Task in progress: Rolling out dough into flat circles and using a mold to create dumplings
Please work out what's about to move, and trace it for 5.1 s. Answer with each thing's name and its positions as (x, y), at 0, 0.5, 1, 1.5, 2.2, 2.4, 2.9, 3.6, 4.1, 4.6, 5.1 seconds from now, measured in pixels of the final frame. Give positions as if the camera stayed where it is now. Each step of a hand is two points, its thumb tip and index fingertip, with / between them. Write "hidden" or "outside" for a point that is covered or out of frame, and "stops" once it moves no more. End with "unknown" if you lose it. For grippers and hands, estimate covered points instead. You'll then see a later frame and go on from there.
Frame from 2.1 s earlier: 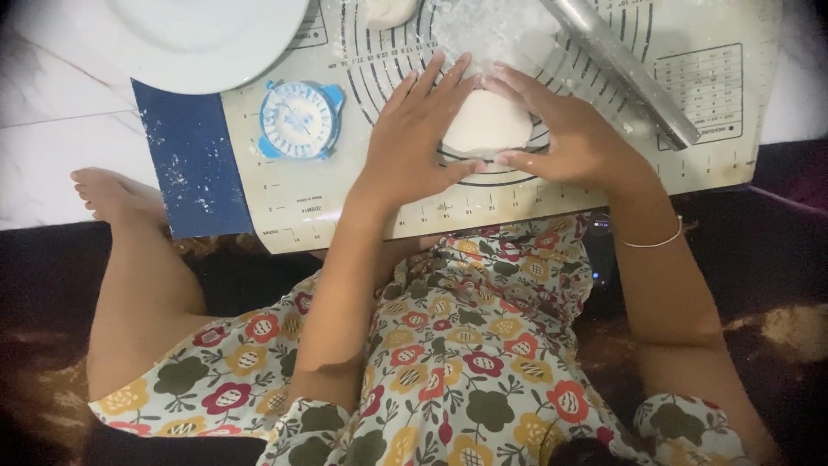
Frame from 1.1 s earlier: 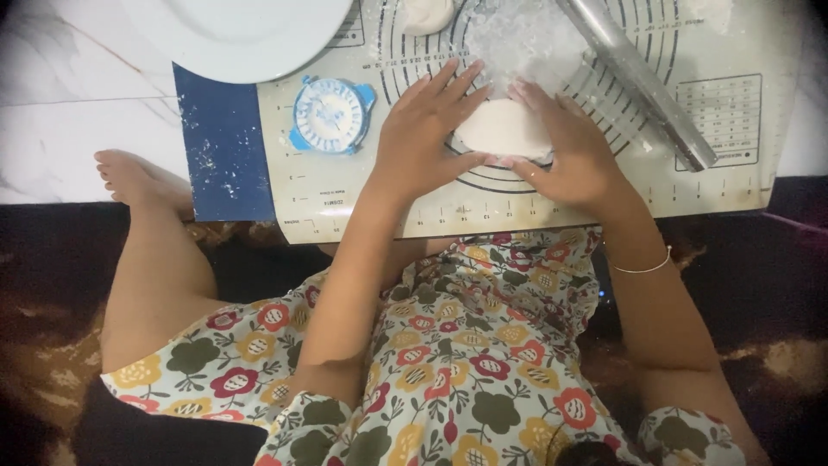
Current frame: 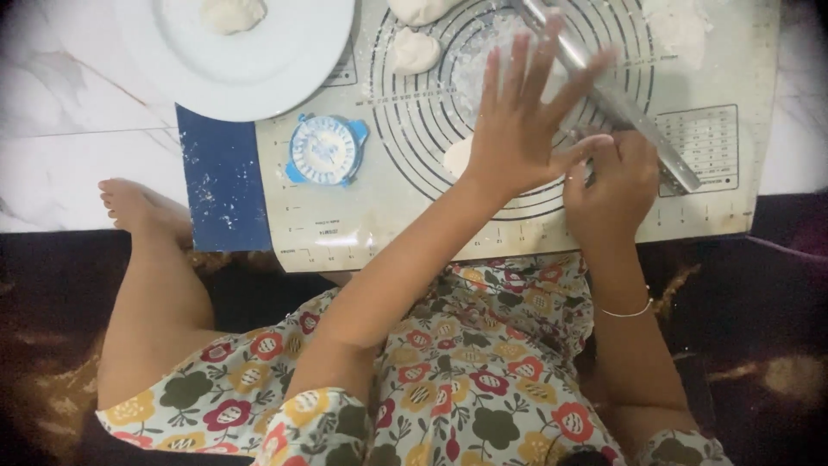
flattened white dough piece: (463, 157) (463, 157) (463, 157) (463, 157) (463, 157) (463, 157) (463, 157) (463, 157) (463, 157) (490, 165) (470, 171)
clear plastic knife: (587, 158) (583, 153) (580, 148) (570, 137) (612, 171) (627, 174) (615, 181) (586, 182) (598, 210) (563, 175) (535, 187)
left hand: (615, 139)/(605, 58) (634, 158)/(662, 86) (581, 104)/(591, 59) (525, 191)/(522, 139) (534, 181)/(532, 136) (535, 184)/(529, 139) (526, 180)/(529, 138) (530, 170)/(527, 104) (421, 131)/(448, 80) (407, 129)/(440, 80) (387, 120)/(419, 73)
right hand: (586, 162)/(589, 147) (580, 142)/(581, 137) (573, 146)/(576, 129) (571, 152)/(575, 138) (632, 213)/(641, 185) (644, 218)/(652, 179) (630, 223)/(641, 190) (604, 221)/(606, 181) (631, 247)/(625, 209) (563, 190)/(558, 160) (529, 200)/(520, 179)

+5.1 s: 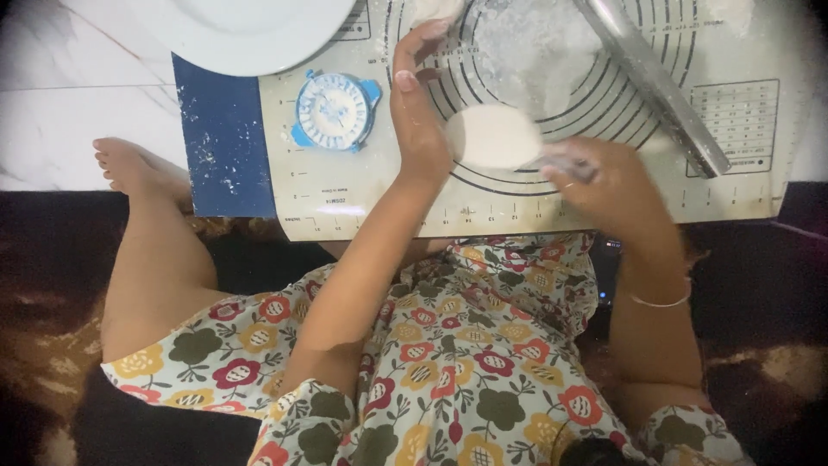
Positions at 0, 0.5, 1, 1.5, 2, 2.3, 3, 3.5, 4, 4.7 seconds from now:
flattened white dough piece: (493, 136) (483, 124) (514, 70) (481, 105) (481, 104) (513, 125) (528, 136) (501, 110) (520, 102) outside
blue dumpling mold: (334, 111) (334, 111) (334, 111) (334, 111) (334, 111) (334, 111) (334, 111) (334, 111) (348, 103) (490, 62)
clear plastic knife: (555, 160) (547, 159) (568, 148) (561, 116) (607, 144) stops
left hand: (406, 77)/(442, 27) (332, 110)/(365, 56) (401, 101)/(452, 51) (420, 78)/(451, 35) (434, 70)/(472, 31) (475, 82)/(524, 65) (469, 90)/(524, 72) (402, 74)/(507, 29) (388, 123)/(307, 83) (467, 73)/(470, 17)
right hand: (548, 174)/(539, 152) (542, 172)/(539, 144) (553, 152)/(567, 120) (576, 159)/(566, 118) (586, 127)/(596, 91) (525, 190)/(611, 70) (652, 190)/(655, 62) (510, 121)/(531, 74) (543, 117)/(529, 85) (594, 25)/outside

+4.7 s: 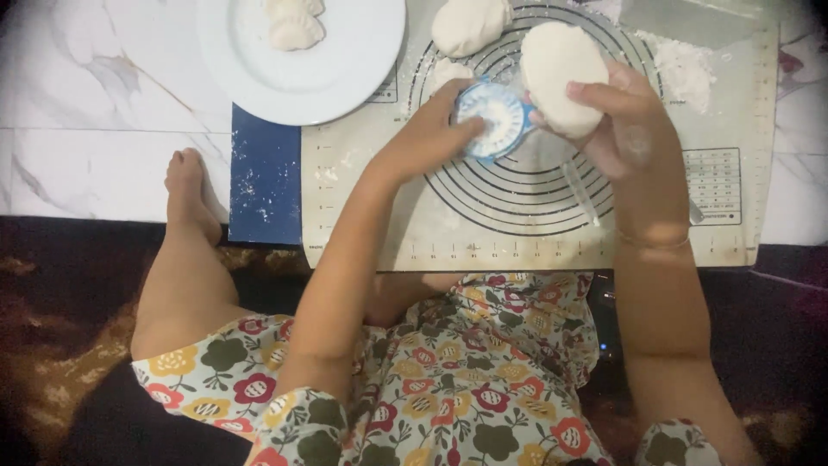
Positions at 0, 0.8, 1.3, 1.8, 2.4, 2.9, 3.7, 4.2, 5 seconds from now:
flattened white dough piece: (563, 76) (528, 122) (518, 117) (514, 117) (512, 98) (516, 90) (517, 95) (521, 98) (529, 95)
blue dumpling mold: (493, 119) (494, 111) (500, 109) (502, 111) (509, 104) (514, 90) (515, 93) (518, 96) (527, 82)
left hand: (473, 128)/(476, 83) (478, 94)/(500, 79) (494, 127)/(501, 86) (500, 126)/(501, 87) (493, 111)/(497, 72) (505, 108)/(495, 67) (501, 110)/(498, 74) (515, 117)/(501, 77) (520, 117)/(514, 77)
right hand: (579, 95)/(553, 61) (532, 129)/(530, 102) (513, 123)/(522, 79) (510, 117)/(520, 86) (531, 107)/(562, 50) (530, 102)/(553, 52) (514, 114)/(540, 57) (529, 103)/(534, 68) (554, 70)/(546, 83)

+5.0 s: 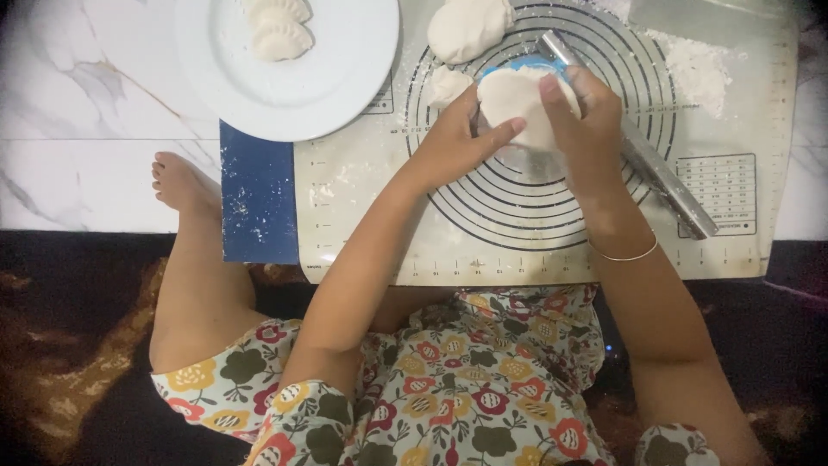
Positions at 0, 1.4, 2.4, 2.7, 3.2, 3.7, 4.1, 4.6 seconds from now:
flattened white dough piece: (524, 106) (505, 98) (511, 97) (508, 99) (509, 100) (540, 67) (536, 103) (522, 116)
blue dumpling mold: (521, 95) (504, 96) (507, 94) (505, 95) (506, 99) (516, 68) (506, 109) (504, 123)
left hand: (515, 129)/(509, 87) (492, 101)/(481, 68) (504, 107)/(484, 67) (502, 98)/(490, 72) (503, 95)/(491, 78) (488, 105)/(497, 55) (489, 170)/(497, 33) (499, 181)/(515, 72)
right hand: (549, 82)/(541, 93) (522, 122)/(525, 81) (521, 123)/(527, 82) (520, 121)/(523, 82) (520, 117)/(527, 80) (568, 78)/(577, 32) (561, 102)/(559, 48) (544, 117)/(541, 62)

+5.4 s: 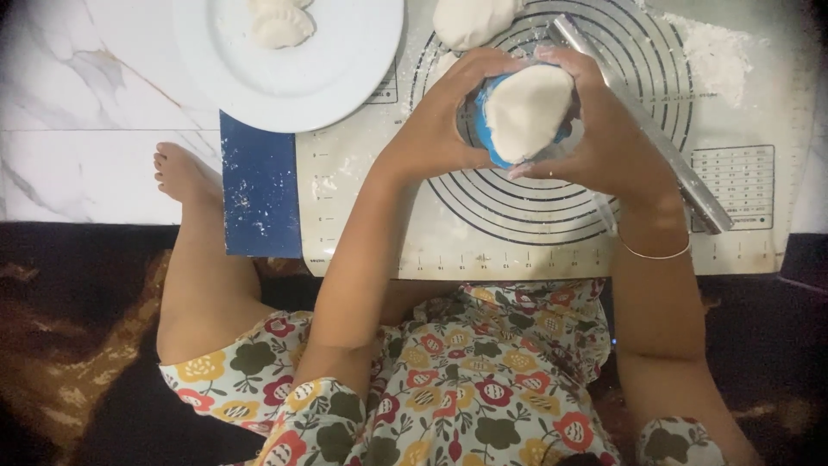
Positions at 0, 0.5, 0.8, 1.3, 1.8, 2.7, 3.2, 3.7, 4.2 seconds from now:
left hand: (505, 169)/(523, 73) (513, 167)/(521, 73) (513, 160)/(518, 68) (509, 153)/(513, 75) (508, 158)/(509, 80) (518, 143)/(513, 67) (514, 153)/(514, 77) (513, 153)/(515, 85) (514, 155)/(513, 88)
right hand: (511, 181)/(541, 57) (516, 172)/(539, 56) (518, 158)/(541, 62) (526, 157)/(531, 73) (531, 157)/(532, 78) (529, 144)/(538, 68) (525, 147)/(538, 75) (520, 152)/(535, 81) (517, 155)/(532, 81)

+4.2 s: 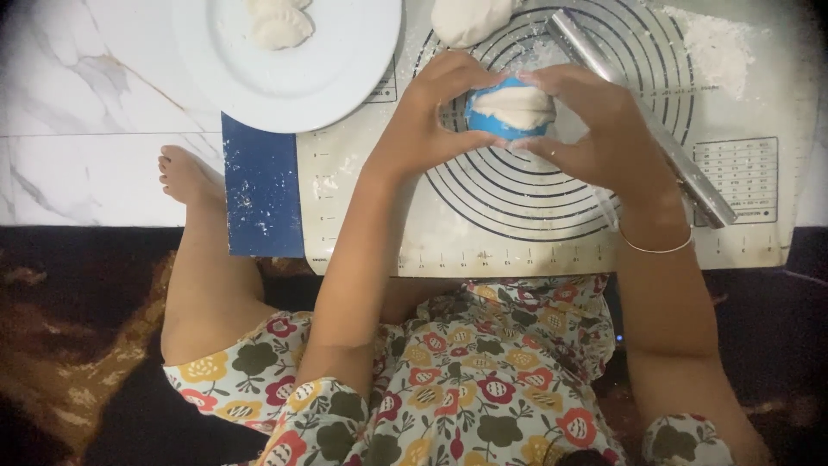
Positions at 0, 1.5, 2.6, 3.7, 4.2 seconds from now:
flattened white dough piece: (516, 106) (524, 107) (518, 91) (519, 80) (518, 93)
blue dumpling mold: (508, 110) (503, 108) (497, 90) (487, 83) (451, 59)
left hand: (508, 152)/(505, 85) (499, 135)/(503, 83) (493, 120)/(497, 75) (485, 100)/(478, 49) (450, 69)/(441, 33)
right hand: (510, 152)/(524, 78) (477, 133)/(499, 89) (473, 116)/(521, 71) (497, 123)/(514, 84) (495, 128)/(499, 94)

